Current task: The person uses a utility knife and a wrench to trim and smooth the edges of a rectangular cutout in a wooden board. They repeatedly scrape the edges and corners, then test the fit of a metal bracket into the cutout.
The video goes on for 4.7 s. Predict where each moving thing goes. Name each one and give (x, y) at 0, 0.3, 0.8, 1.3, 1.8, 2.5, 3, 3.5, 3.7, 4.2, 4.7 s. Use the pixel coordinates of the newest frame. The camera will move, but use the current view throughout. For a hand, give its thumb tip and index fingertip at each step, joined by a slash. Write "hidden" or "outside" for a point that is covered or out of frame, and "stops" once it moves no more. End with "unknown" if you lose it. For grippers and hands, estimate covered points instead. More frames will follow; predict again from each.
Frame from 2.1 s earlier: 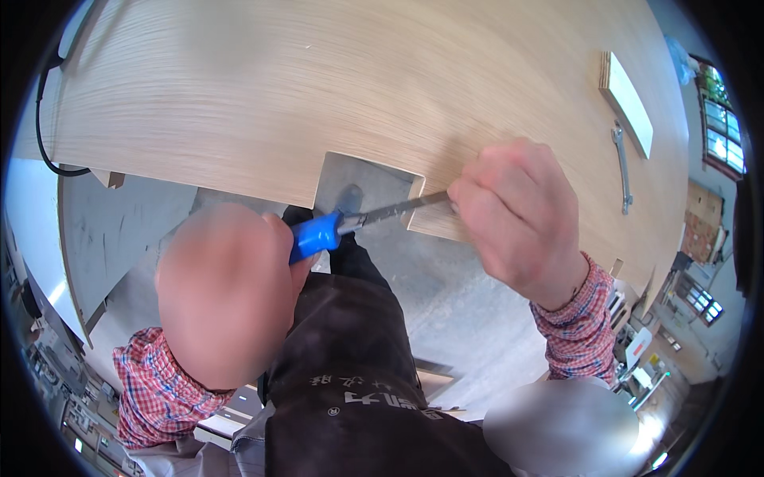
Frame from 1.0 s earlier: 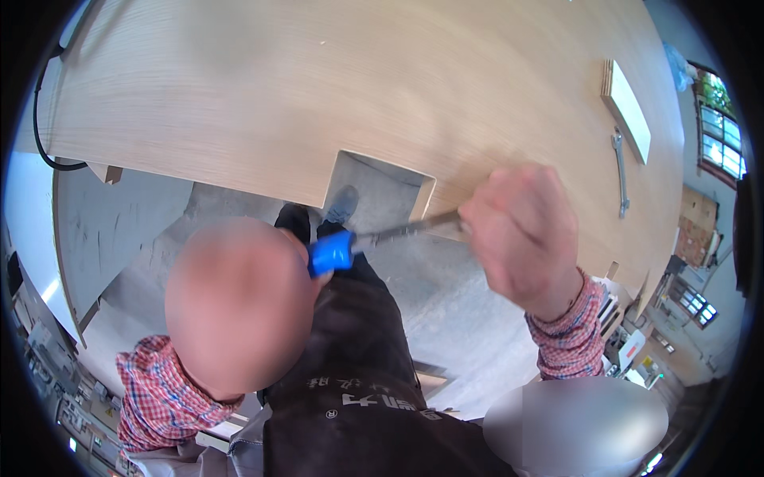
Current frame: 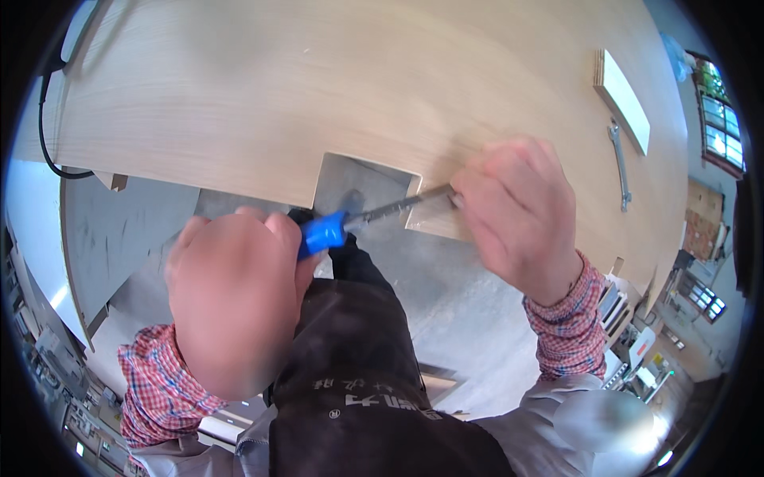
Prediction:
blue-handled utility knife: (345, 223) (338, 218) (340, 251) (349, 272) (351, 223) (394, 297) (368, 252) (391, 252) (355, 247) (365, 242) (359, 240)
left hand: (307, 259)/(278, 257) (298, 253)/(270, 249) (298, 266)/(270, 257) (306, 295)/(288, 283) (309, 264)/(296, 249) (337, 346)/(335, 299) (381, 143)/(445, 139) (376, 134)/(420, 122) (332, 122)/(375, 110) (315, 119)/(358, 104) (316, 114)/(354, 96)
right hand: (468, 213)/(462, 195) (466, 209)/(461, 185) (462, 236)/(458, 216) (466, 266)/(460, 249) (474, 189)/(471, 169) (365, 312)/(378, 259) (353, 259)/(353, 230) (358, 276)/(369, 245) (332, 284)/(341, 243) (344, 280)/(359, 241) (325, 274)/(344, 242)

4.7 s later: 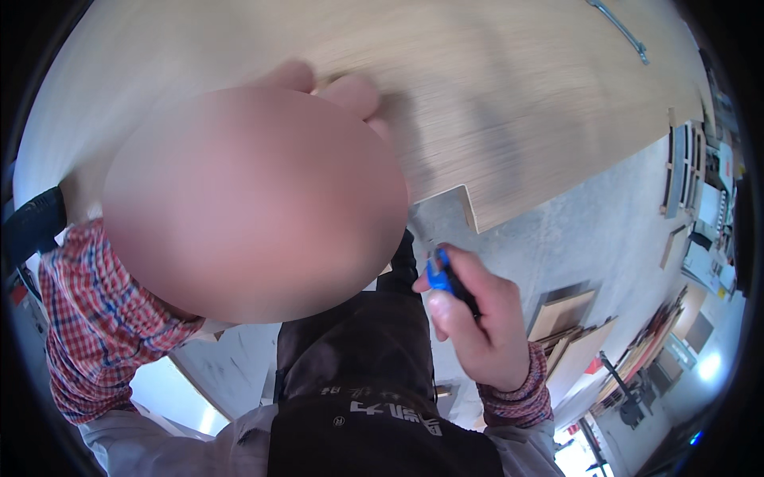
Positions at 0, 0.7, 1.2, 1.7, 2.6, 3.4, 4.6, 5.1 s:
blue-handled utility knife: (436, 265) (417, 260) (445, 268) (428, 293) hidden (532, 298) (440, 243) (453, 248)
left hand: (330, 194)/(347, 163) (305, 221)/(329, 190) (375, 173)/(414, 140) (411, 196)/(462, 166) (414, 200)/(473, 181) (424, 341)/(447, 276) (320, 234)/(338, 205) (319, 245)/(335, 210)
right hand: (426, 301)/(426, 261) (405, 296)/(408, 248) (435, 292)/(406, 271) (412, 314)/(387, 280) (368, 294)/(377, 251) (523, 327)/(514, 273) (440, 270)/(451, 242) (468, 264)/(476, 243)

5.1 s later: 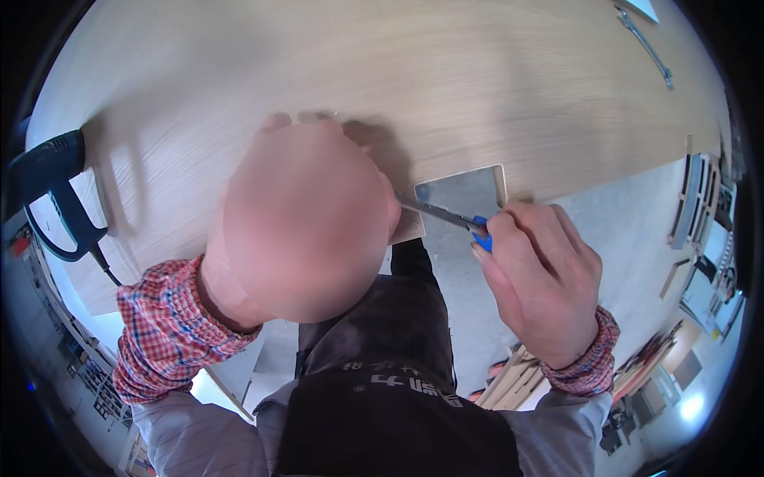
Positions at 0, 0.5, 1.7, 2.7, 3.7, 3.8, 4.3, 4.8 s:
blue-handled utility knife: (476, 227) (470, 216) (449, 248) (452, 245) (454, 245) (458, 249) (470, 303) (435, 256)
left hand: (346, 210)/(369, 176) (350, 223)/(368, 166) (467, 176)/(504, 68) (471, 179)/(507, 64) (474, 183)/(511, 60) (478, 190)/(515, 66) (493, 173)/(522, 52) (453, 164)/(486, 32)
right hand: (487, 246)/(498, 225) (493, 233)/(494, 225) (434, 257)/(405, 245) (439, 256)/(408, 243) (441, 262)/(406, 247) (443, 268)/(407, 249) (474, 317)/(456, 292) (423, 259)/(416, 233)

